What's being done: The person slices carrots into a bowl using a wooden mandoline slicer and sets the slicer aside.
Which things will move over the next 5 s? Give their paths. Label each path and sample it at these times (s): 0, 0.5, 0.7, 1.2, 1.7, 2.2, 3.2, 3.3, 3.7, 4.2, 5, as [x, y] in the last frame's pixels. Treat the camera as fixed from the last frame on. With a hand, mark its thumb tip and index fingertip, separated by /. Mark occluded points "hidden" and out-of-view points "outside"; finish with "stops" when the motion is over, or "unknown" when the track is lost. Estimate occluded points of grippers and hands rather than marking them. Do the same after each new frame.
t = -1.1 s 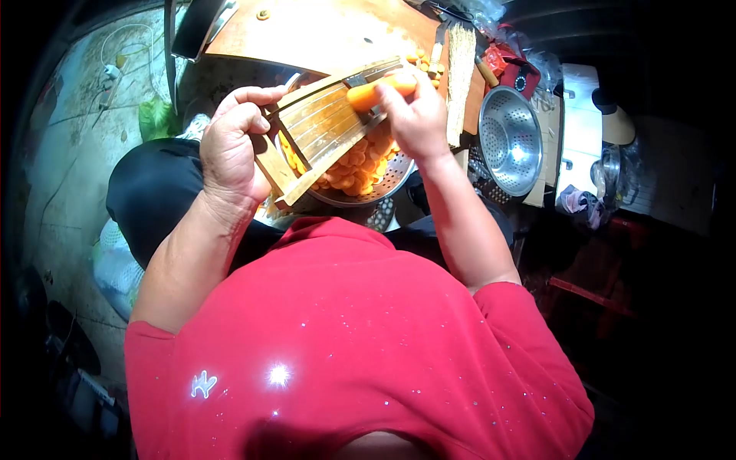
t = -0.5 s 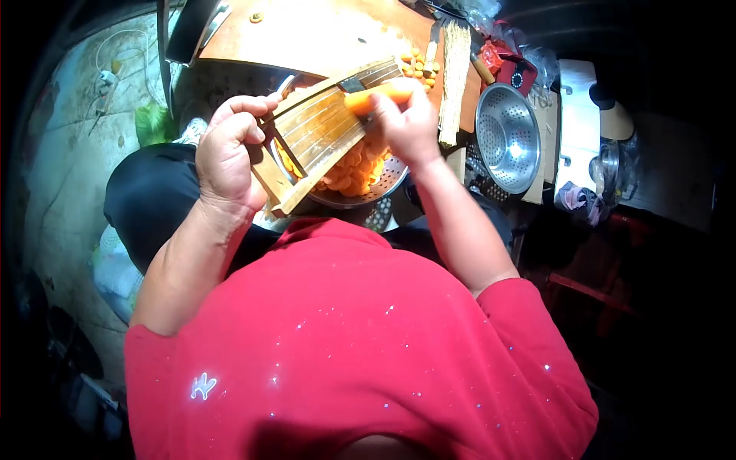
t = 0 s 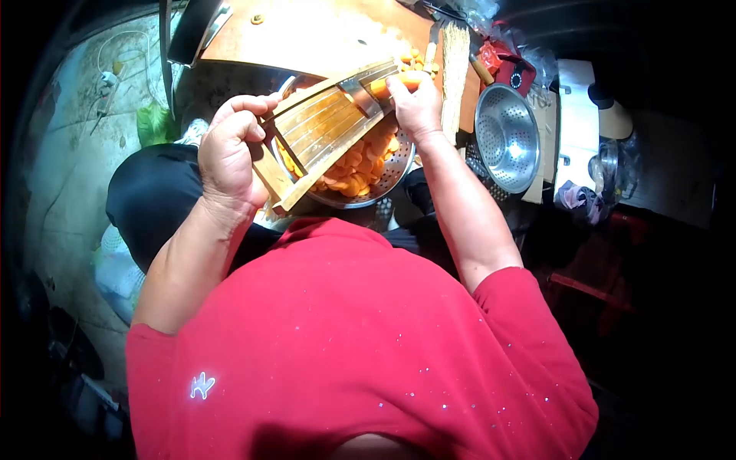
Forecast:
peeled carrot: [397, 84] [361, 104] [395, 86] [377, 98] [361, 113] [383, 96] [391, 90] [383, 95] [367, 103] [351, 115] [371, 96]
right hand: [384, 80]/[392, 80] [363, 100]/[372, 95] [380, 85]/[388, 87] [364, 97]/[372, 96] [355, 110]/[368, 106] [368, 96]/[380, 99] [388, 89]/[393, 85] [384, 94]/[387, 90] [370, 101]/[371, 98] [357, 110]/[366, 109] [377, 91]/[382, 97]

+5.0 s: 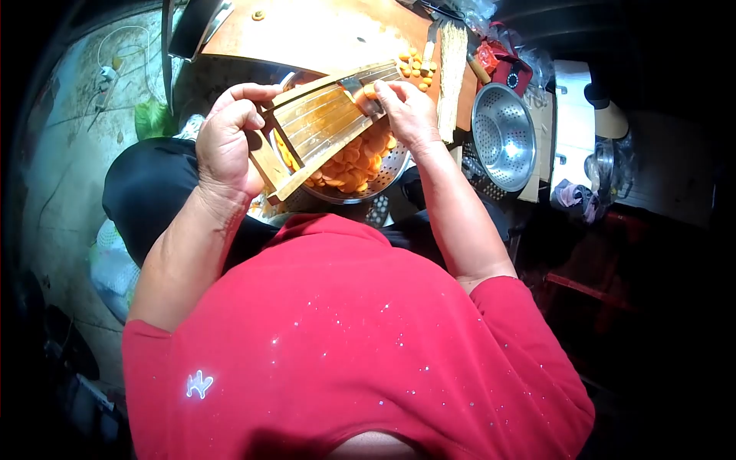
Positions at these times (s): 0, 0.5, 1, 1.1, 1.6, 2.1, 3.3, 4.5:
wooden mandoline slicer: [328, 118] [328, 117] [328, 117] [327, 118] [328, 116] [326, 117] [327, 119] [348, 106]
peeled carrot: [370, 92] [352, 106] [344, 115] [363, 96] [376, 89] [348, 107] [348, 108] [419, 60]
right hand: [376, 87]/[381, 93] [363, 103]/[366, 103] [355, 109]/[361, 110] [367, 94]/[371, 100] [377, 88]/[385, 95] [358, 102]/[362, 100] [353, 107]/[359, 106] [419, 57]/[422, 60]

